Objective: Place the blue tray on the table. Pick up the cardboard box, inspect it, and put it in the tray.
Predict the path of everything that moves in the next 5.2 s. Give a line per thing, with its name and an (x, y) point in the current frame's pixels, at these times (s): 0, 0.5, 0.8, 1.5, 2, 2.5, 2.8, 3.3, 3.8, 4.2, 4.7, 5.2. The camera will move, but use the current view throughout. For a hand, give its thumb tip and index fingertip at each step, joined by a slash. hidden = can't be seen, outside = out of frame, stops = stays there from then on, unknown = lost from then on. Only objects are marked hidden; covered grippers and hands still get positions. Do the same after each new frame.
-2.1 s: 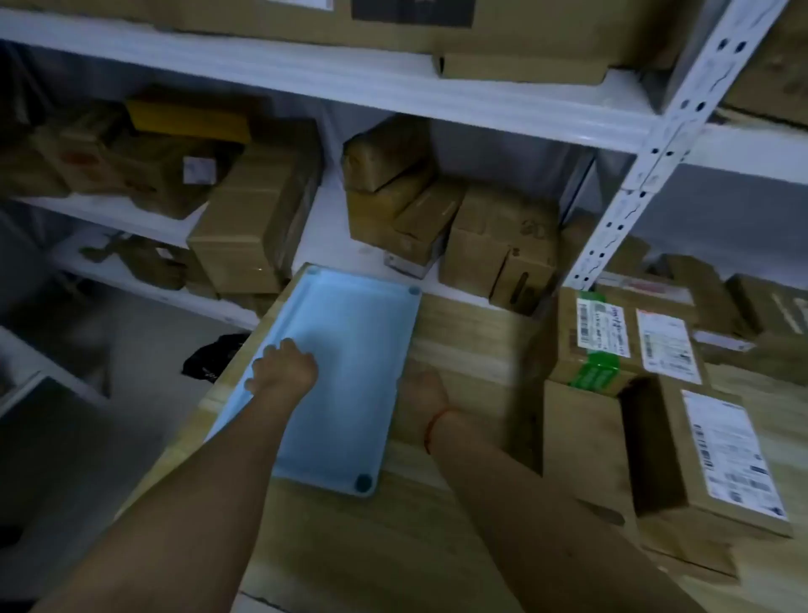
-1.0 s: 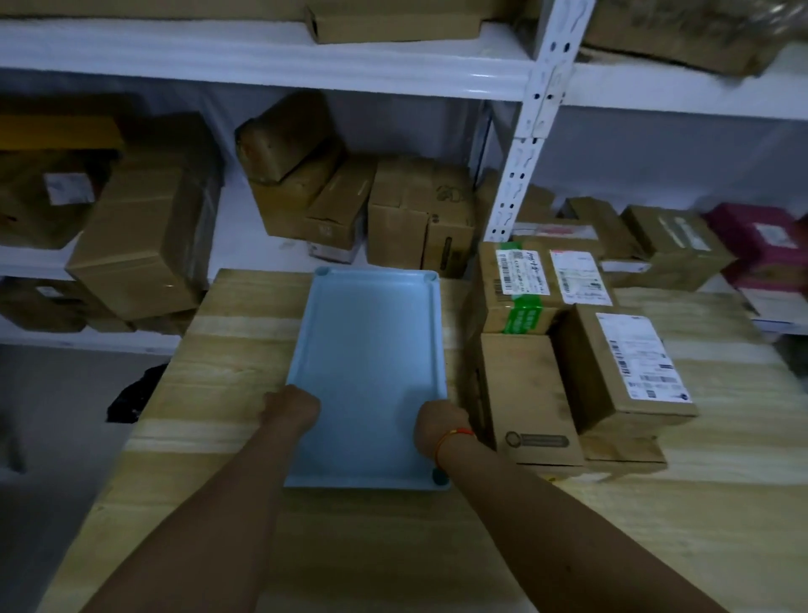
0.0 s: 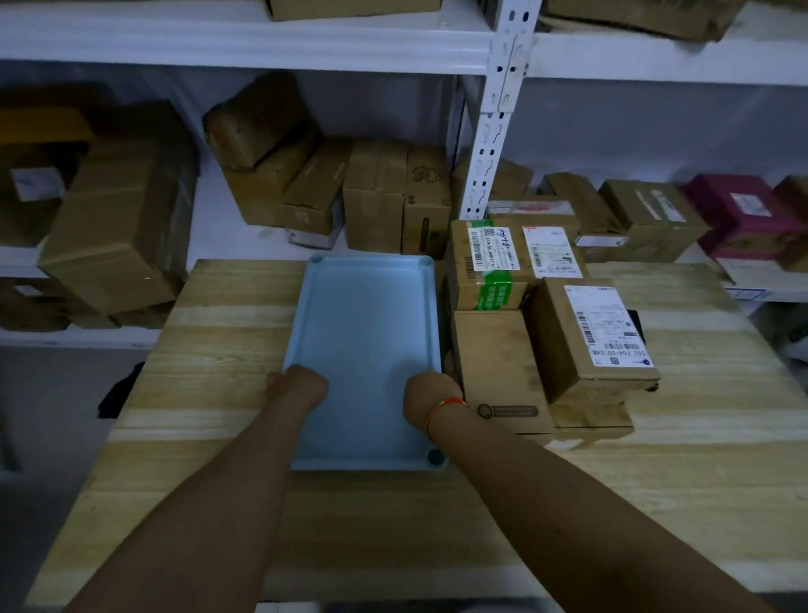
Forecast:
light blue plastic tray: (366, 358) (348, 368) stops
taped cardboard box with large shipping label: (591, 339) (591, 339) (591, 339) (600, 328) (613, 322) (596, 345) (587, 336) (593, 311) (590, 337) (582, 357) (612, 378) (592, 370)
left hand: (311, 385)/(286, 379) (442, 298)/(439, 296) (567, 296)/(561, 310) (582, 318)/(573, 309) (606, 326)/(572, 299) (560, 342)/(561, 314) (552, 334)/(565, 316) (607, 331)/(600, 307) (595, 344)/(574, 304) (533, 352)/(555, 355) (559, 390)/(556, 368) (563, 416)/(534, 352)
right hand: (418, 393)/(422, 391) (482, 299)/(486, 312) (625, 273)/(622, 286) (624, 308)/(618, 326) (648, 347)/(656, 299) (626, 386)/(636, 316) (620, 386)/(640, 288) (636, 338)/(602, 312) (607, 386)/(594, 330) (601, 400)/(578, 361) (655, 402)/(581, 369) (630, 416)/(579, 363)

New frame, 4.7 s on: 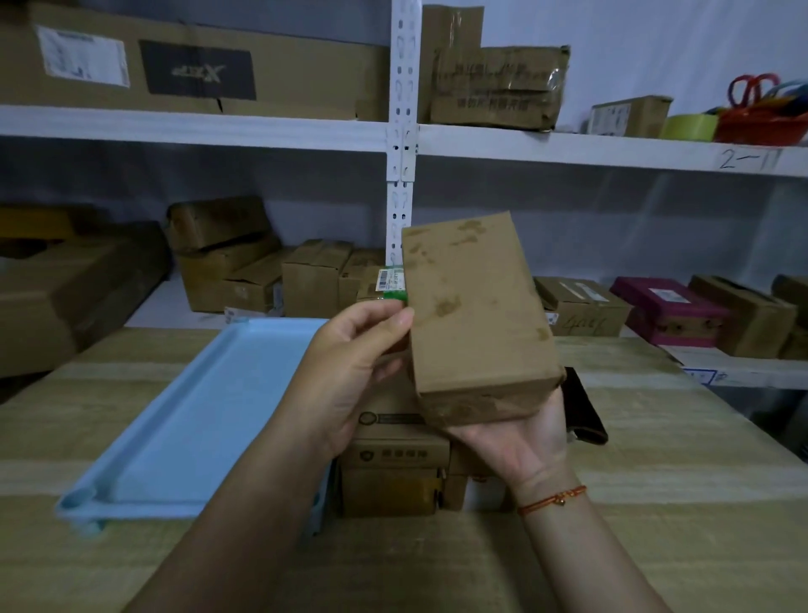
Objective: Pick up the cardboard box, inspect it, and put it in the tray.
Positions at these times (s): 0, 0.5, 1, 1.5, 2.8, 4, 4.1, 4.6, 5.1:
taped cardboard box with large shipping label: (480, 319) (460, 317) (437, 295) (447, 307) (440, 346) (209, 292) (190, 295) (242, 331) (245, 333)
left hand: (410, 317)/(415, 307) (411, 338)/(398, 304) (417, 377)/(367, 266) (401, 385)/(370, 266) (352, 300)/(382, 291) (224, 342)/(163, 264) (201, 352)/(170, 276) (250, 399)/(220, 333) (228, 349)/(211, 349)
right hand: (523, 329)/(449, 318) (498, 348)/(456, 327) (497, 320)/(491, 286) (505, 325)/(493, 315) (501, 323)/(460, 350) (215, 286)/(244, 309) (193, 287)/(217, 313) (229, 318)/(251, 333) (252, 313)/(273, 338)

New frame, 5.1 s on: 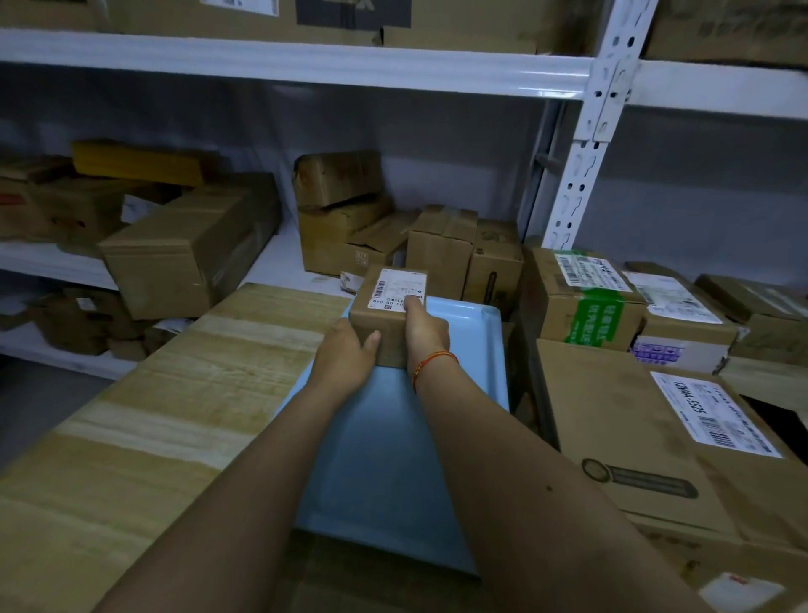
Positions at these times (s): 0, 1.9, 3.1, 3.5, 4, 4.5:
taped cardboard box with large shipping label: (389, 313) (388, 318) (391, 322) (408, 341) stops
slim cardboard box with printed logo: (619, 436) (619, 436) (619, 436) (619, 436) (616, 430) (651, 399)
left hand: (372, 329)/(350, 325) (336, 377)/(323, 355) (360, 327)/(343, 310) (531, 342)/(511, 354) (553, 378)/(555, 382) (579, 333)/(571, 321)
right hand: (403, 293)/(411, 320) (431, 360)/(429, 360) (433, 292)/(436, 300) (606, 308)/(599, 313) (680, 377)/(659, 368) (684, 360)/(681, 357)

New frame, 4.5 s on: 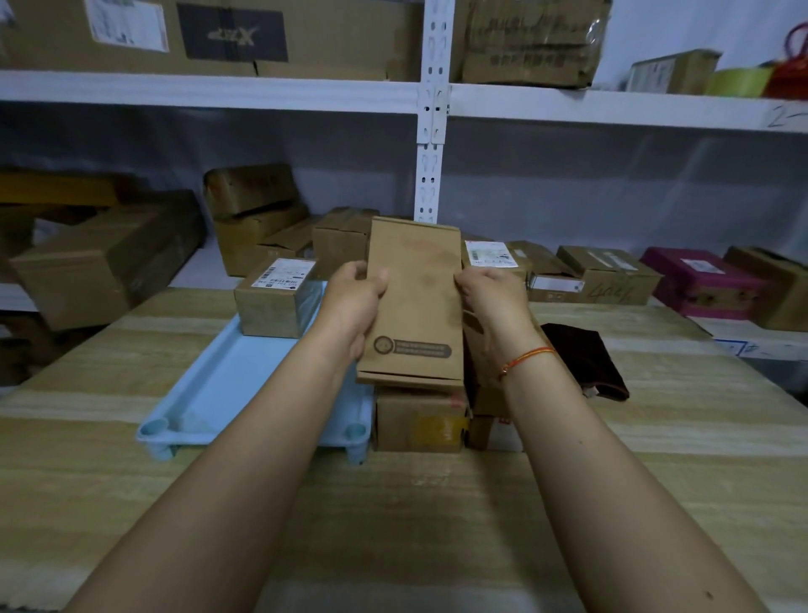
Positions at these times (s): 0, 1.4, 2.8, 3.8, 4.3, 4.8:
slim cardboard box with printed logo: (414, 301) (376, 247) (399, 286) (431, 281) (382, 291) (358, 288)
left hand: (385, 271)/(385, 266) (320, 256)/(329, 261) (396, 261)/(387, 276) (372, 278)/(383, 279) (368, 272)/(383, 287) (331, 309)/(356, 311)
right hand: (453, 281)/(448, 278) (401, 273)/(407, 240) (407, 257)/(401, 286) (471, 254)/(426, 263) (416, 291)/(428, 277) (396, 293)/(386, 287)

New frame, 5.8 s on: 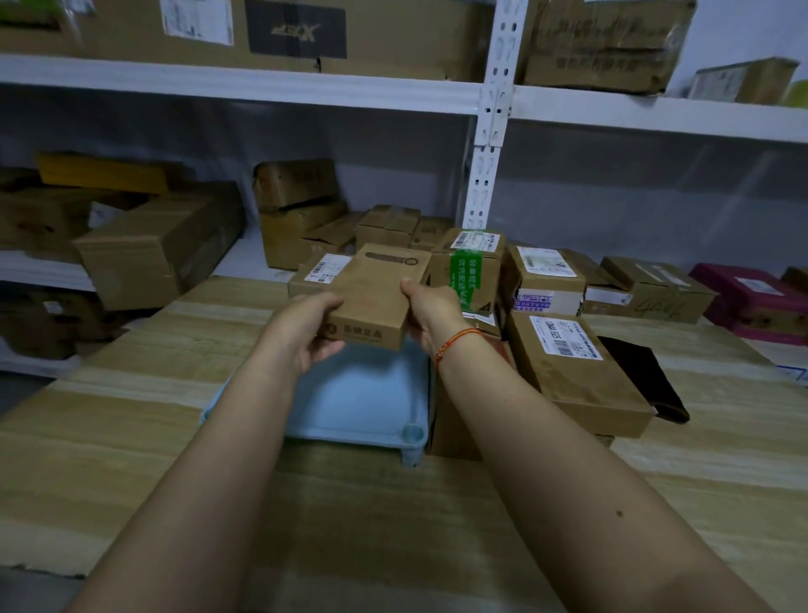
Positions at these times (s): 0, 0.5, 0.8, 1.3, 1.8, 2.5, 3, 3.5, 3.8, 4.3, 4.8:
slim cardboard box with printed logo: (376, 293) (380, 291) (382, 291) (374, 290) (383, 289) (468, 331) stops
flat cardboard box with 12V4A label: (578, 369) (578, 369) (578, 369) (578, 369) (578, 369) (568, 367) (554, 328) (511, 263) (505, 260) (523, 266) (521, 281)
left hand: (340, 294)/(338, 301) (365, 292)/(364, 296) (370, 310)/(365, 318) (354, 335)/(354, 337) (356, 324)/(355, 325) (532, 328)/(544, 334) (502, 306)/(515, 308) (489, 257)/(482, 276) (502, 279)/(478, 279) (518, 301)/(495, 275) (461, 272)/(465, 265)
right hand: (395, 285)/(399, 289) (400, 299)/(408, 304) (380, 322)/(390, 318) (391, 328)/(396, 328) (396, 318)/(399, 318) (598, 350)/(599, 356) (594, 320)/(587, 320) (550, 284)/(542, 271) (541, 281)/(535, 270) (491, 264)/(561, 255) (563, 275)/(567, 267)

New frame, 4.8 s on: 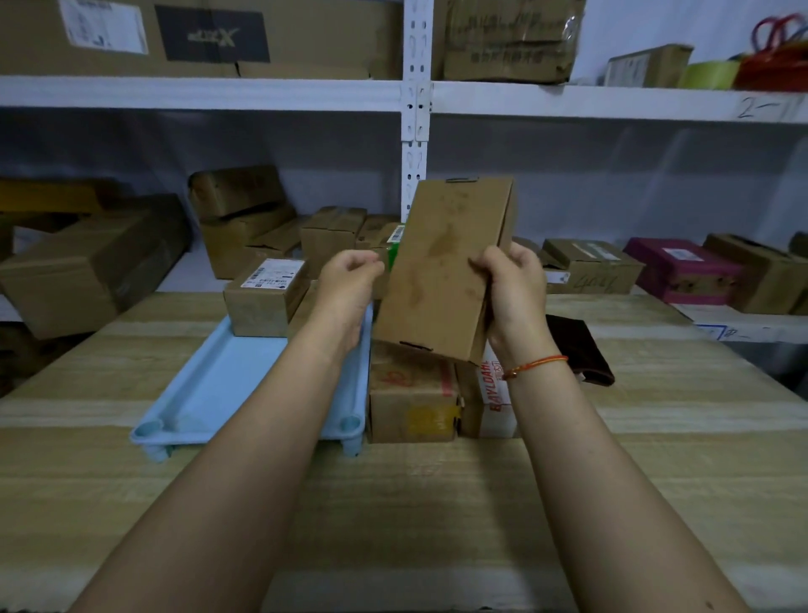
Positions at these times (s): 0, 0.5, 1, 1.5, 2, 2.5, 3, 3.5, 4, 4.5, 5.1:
flat cardboard box with 12V4A label: (444, 268) (440, 277) (435, 279) (437, 281) (436, 280) (446, 277) (432, 275) (399, 274) (374, 288) (340, 257) (372, 261)
left hand: (381, 263)/(385, 257) (402, 249)/(408, 266) (405, 255)/(408, 265) (389, 251)/(395, 247) (386, 216)/(410, 235) (393, 259)/(396, 254) (363, 288)/(370, 280) (410, 229)/(359, 216) (382, 238)/(370, 244) (310, 202)/(370, 212) (348, 231)/(343, 224)
right hand: (472, 257)/(478, 250) (481, 275)/(460, 265) (474, 286)/(456, 278) (473, 273)/(453, 273) (478, 271)/(465, 270) (475, 262)/(480, 267) (467, 259)/(470, 264) (420, 275)/(434, 255) (389, 272)/(392, 259) (377, 287)/(371, 302) (402, 297)/(412, 279)

